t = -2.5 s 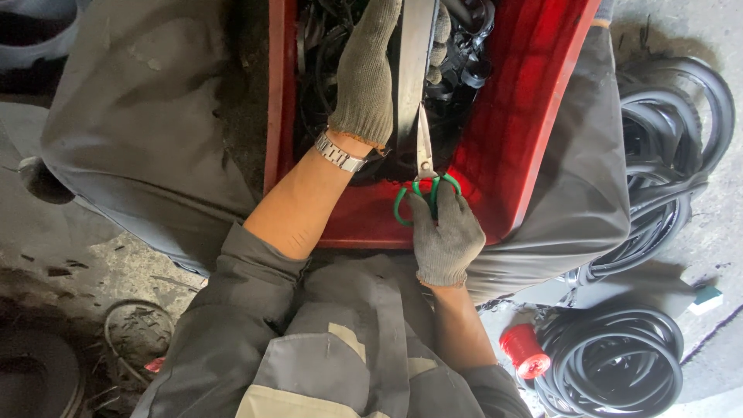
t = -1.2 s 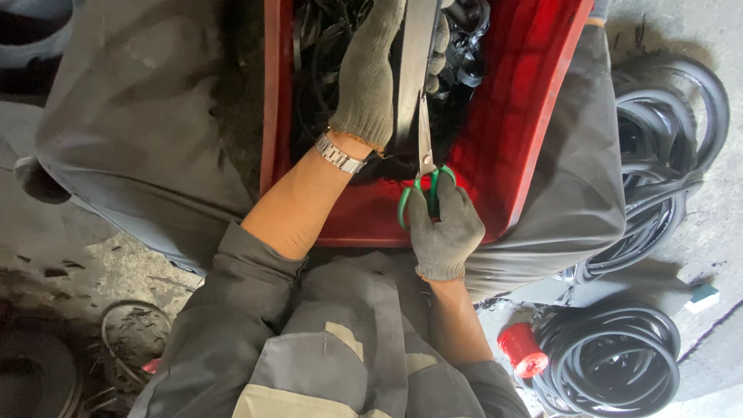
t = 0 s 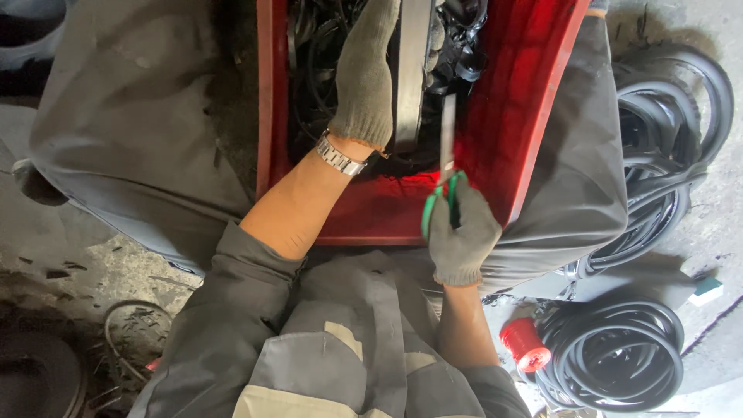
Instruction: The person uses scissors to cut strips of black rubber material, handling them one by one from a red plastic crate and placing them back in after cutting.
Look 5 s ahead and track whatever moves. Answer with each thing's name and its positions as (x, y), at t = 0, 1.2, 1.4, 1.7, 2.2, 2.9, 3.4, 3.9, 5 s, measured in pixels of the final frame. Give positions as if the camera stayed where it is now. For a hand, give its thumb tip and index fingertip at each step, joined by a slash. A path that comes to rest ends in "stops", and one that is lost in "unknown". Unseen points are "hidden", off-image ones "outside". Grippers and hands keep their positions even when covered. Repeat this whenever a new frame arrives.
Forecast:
green-handled scissors: (447, 172) (462, 133) (467, 149) (446, 173) (433, 164) (459, 163) (434, 163) (450, 147) (427, 170)
black rubber ring: (412, 65) (453, 65) (434, 69) (422, 71) (425, 69) (423, 71) (423, 70) (442, 71) (414, 73)
left hand: outside/(428, 11) (424, 32)/(449, 20) (412, 38)/(441, 27) (395, 22)/outside (401, 24)/outside (395, 34)/(409, 3) (399, 40)/(408, 10) (417, 36)/(444, 25) (390, 38)/(395, 3)
right hand: (443, 193)/(457, 175) (445, 166)/(471, 148) (457, 178)/(476, 161) (438, 198)/(458, 181) (421, 187)/(440, 182) (451, 190)/(469, 174) (423, 188)/(442, 181) (436, 173)/(460, 158) (413, 194)/(435, 191)

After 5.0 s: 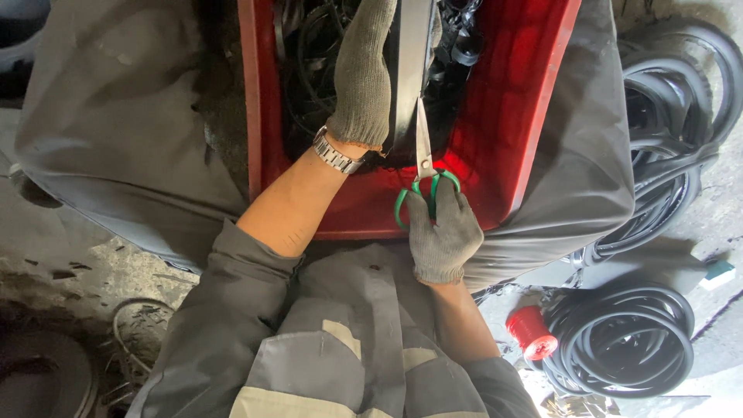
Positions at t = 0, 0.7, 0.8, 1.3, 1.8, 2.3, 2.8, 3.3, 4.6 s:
green-handled scissors: (425, 166) (438, 143) (444, 139) (433, 167) (427, 157) (432, 145) (440, 133) (446, 119) (473, 52)
black rubber ring: (410, 65) (424, 65) (428, 65) (414, 66) (413, 68) (419, 68) (423, 68) (427, 68) (442, 69)
left hand: (385, 29)/outside (394, 28)/outside (401, 28)/outside (389, 32)/outside (382, 23)/(417, 17) (395, 40)/(407, 8) (401, 41)/(417, 13) (407, 39)/(423, 7) (427, 76)/(424, 37)
right hand: (411, 191)/(433, 188) (425, 171)/(444, 161) (432, 171)/(452, 155) (429, 195)/(447, 174) (415, 181)/(437, 172) (417, 170)/(447, 157) (423, 163)/(448, 151) (429, 153)/(453, 141) (463, 88)/(476, 82)

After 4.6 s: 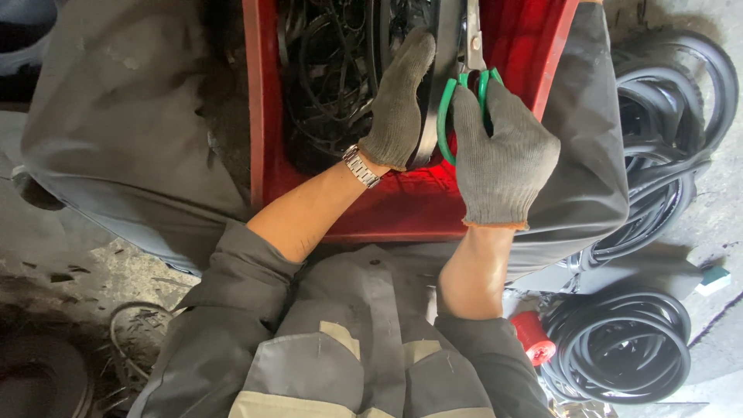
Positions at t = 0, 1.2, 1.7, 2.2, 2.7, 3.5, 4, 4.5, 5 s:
green-handled scissors: (475, 52) (473, 91) (433, 183) (436, 185) (432, 164) (445, 140) (449, 127) (459, 113) (472, 87)
black rubber ring: (442, 70) (440, 71) (415, 80) (432, 76) (424, 73) (431, 75) (431, 75) (438, 75) (444, 76)
left hand: (428, 76)/(425, 38) (402, 46)/(398, 3) outside/(441, 10) outside/(451, 16) (402, 6)/outside (411, 28)/outside (413, 33)/outside (418, 43)/(424, 7) (429, 64)/(435, 25)
right hand: (465, 87)/(478, 82) (468, 128)/(485, 114) (427, 215)/(446, 194) (419, 209)/(439, 201) (417, 187)/(444, 174) (430, 174)/(451, 161) (431, 162)/(453, 152) (444, 149)/(464, 142) (463, 124)/(478, 115)

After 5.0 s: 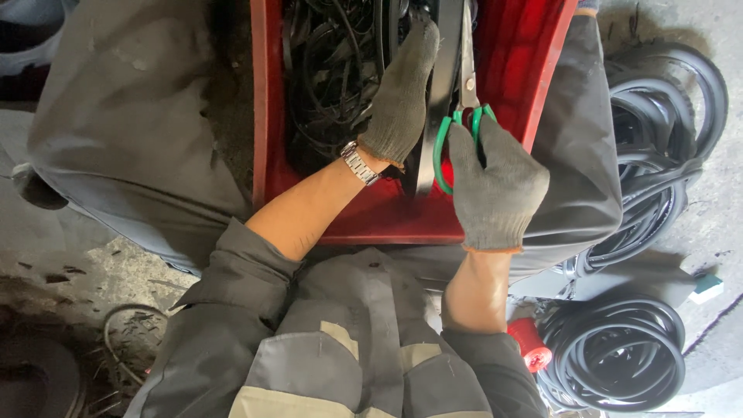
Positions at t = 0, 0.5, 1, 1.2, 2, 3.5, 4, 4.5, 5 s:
green-handled scissors: (469, 89) (480, 65) (482, 47) (488, 36) (504, 154) (432, 179) (429, 175) (430, 169) (458, 152)
black rubber ring: (441, 81) (443, 82) (445, 82) (451, 85) (456, 87) (418, 86) (411, 88) (415, 87) (436, 92)
left hand: (427, 69)/(433, 31) (423, 64)/(426, 31) (430, 72)/(435, 37) (434, 78)/(439, 42) (439, 76)/(467, 77) (391, 14)/(441, 33) (384, 13)/(425, 34) (389, 22)/(426, 29) (417, 66)/(426, 30)
right hand: (460, 125)/(475, 117) (475, 103)/(489, 93) (479, 83)/(489, 84) (489, 66)/(498, 79) (508, 176)/(518, 184) (428, 199)/(437, 184) (427, 208)/(443, 192) (418, 196)/(442, 183) (450, 182)/(470, 164)

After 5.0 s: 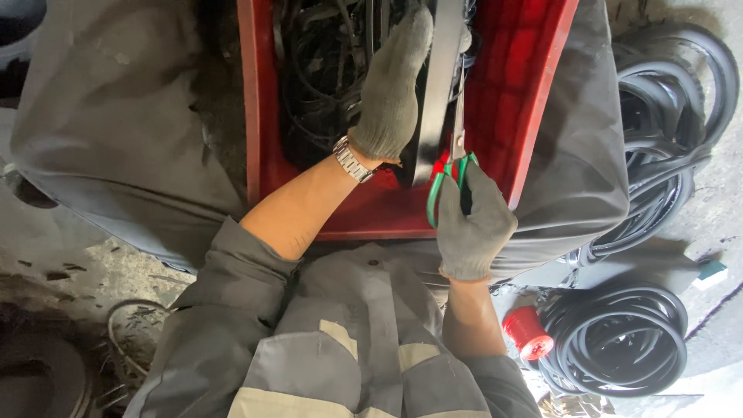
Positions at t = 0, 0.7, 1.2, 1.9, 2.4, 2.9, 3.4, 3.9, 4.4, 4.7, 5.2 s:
green-handled scissors: (459, 145) (447, 182) (439, 174) (432, 161) (433, 157) (438, 148) (443, 136) (469, 108) (441, 128) (444, 149) (436, 184)
black rubber ring: (437, 81) (416, 83) (417, 83) (413, 80) (415, 81) (421, 81) (424, 81) (442, 85) (425, 89) (424, 94) (411, 94)
left hand: (416, 54)/(426, 15) (392, 24)/outside (401, 35)/(414, 0) (384, 28)/outside (404, 45)/(392, 7) (397, 43)/(412, 19) (402, 45)/(417, 22) (422, 59)/(429, 25) (403, 47)/(407, 9) (396, 36)/outside (375, 12)/(416, 21)
right hand: (450, 177)/(471, 158) (446, 211)/(452, 196) (434, 204)/(451, 187) (419, 188)/(445, 172) (417, 182)/(445, 169) (422, 176)/(445, 164) (428, 170)/(453, 154) (453, 146)/(480, 127) (432, 160)/(457, 140) (437, 178)/(455, 158) (430, 214)/(447, 198)

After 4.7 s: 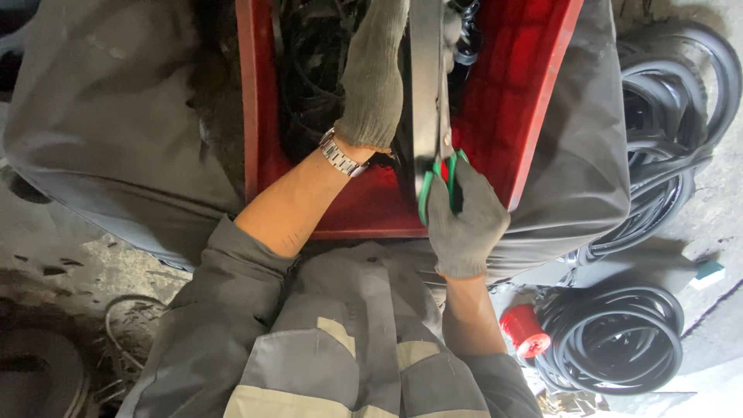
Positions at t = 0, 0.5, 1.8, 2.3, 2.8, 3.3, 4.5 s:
green-handled scissors: (446, 145) (437, 181) (467, 163) (435, 182) (427, 171) (435, 153) (425, 159)
black rubber ring: (425, 88) (413, 88) (420, 95) (409, 75) (402, 75) (414, 75) (400, 77)
left hand: (397, 28)/outside (375, 2)/(418, 12) (383, 5)/(439, 43) outside/(421, 24) (373, 8)/(399, 3) (392, 33)/(391, 9) (381, 28)/(376, 3)
right hand: (438, 175)/(457, 154) (431, 211)/(449, 195) (463, 192)/(475, 172) (431, 211)/(449, 190) (420, 198)/(445, 177) (425, 182)/(447, 168) (415, 184)/(439, 172)

